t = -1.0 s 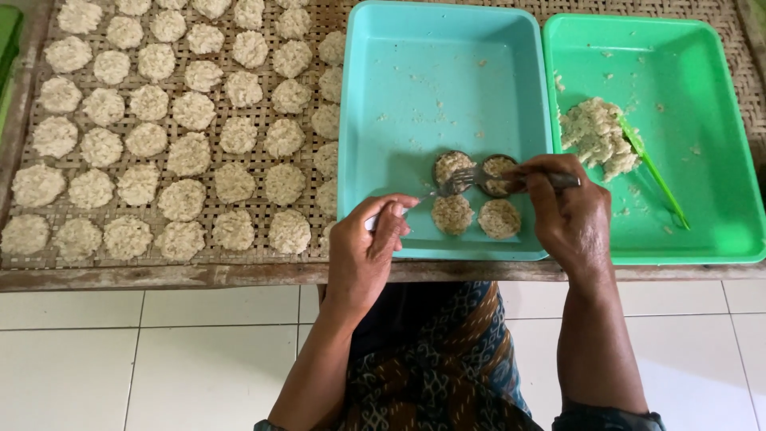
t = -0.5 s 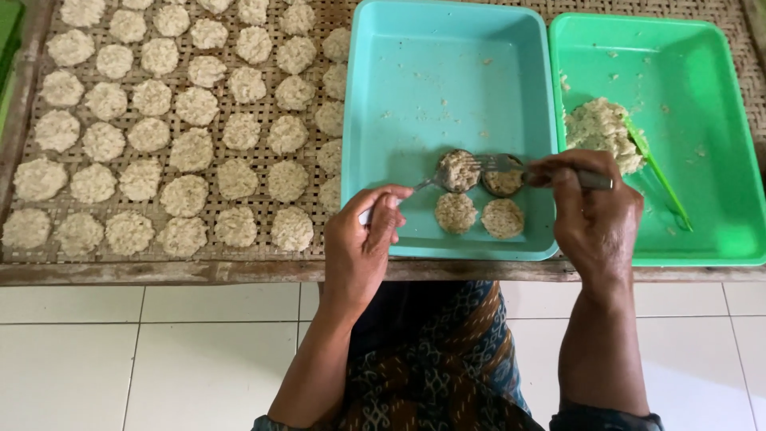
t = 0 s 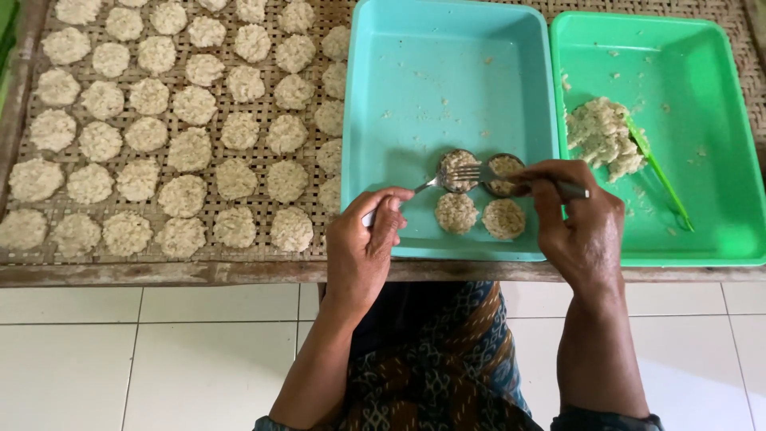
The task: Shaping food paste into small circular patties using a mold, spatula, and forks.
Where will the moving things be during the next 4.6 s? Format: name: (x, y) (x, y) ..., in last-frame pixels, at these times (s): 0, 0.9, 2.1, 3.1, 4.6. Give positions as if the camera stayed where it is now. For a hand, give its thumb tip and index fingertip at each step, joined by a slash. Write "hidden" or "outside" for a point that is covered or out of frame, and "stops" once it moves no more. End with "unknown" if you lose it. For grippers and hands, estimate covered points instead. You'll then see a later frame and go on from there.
small shiny silver fork: (418, 189) (427, 191) (393, 205) (436, 245) (418, 197)
larger dark metal fork: (515, 180) (524, 171) (510, 167) (400, 212) (372, 215)
left hand: (401, 203)/(410, 198) (420, 201)/(429, 192) (370, 218)/(387, 207) (410, 248)/(427, 248) (388, 226)/(404, 221)
right hand: (536, 184)/(535, 171) (548, 184)/(538, 168) (527, 171)/(517, 166) (437, 296)/(412, 285) (472, 170)/(457, 157)

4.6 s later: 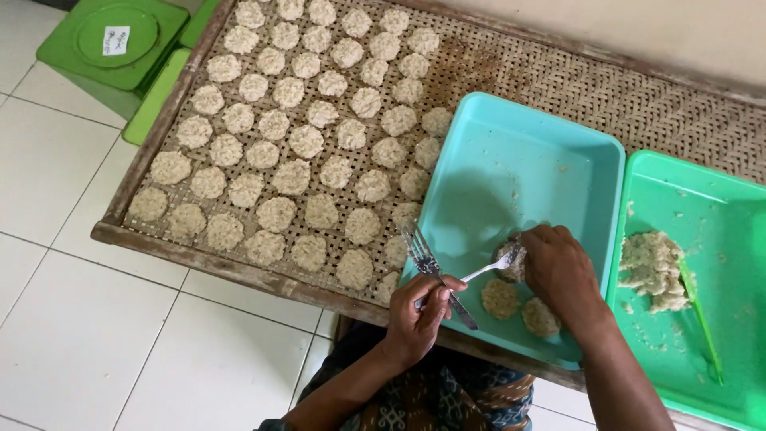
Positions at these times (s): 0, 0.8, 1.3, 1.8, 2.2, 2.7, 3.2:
dark ring mold: (512, 259) (519, 255) (526, 248) (516, 223) stops
right hand: (532, 254)/(521, 238) (527, 252)/(526, 239) (532, 242)/(526, 236) (531, 209)/(526, 204) (536, 210)/(535, 205) (570, 266)/(564, 249) (562, 265)/(566, 260)

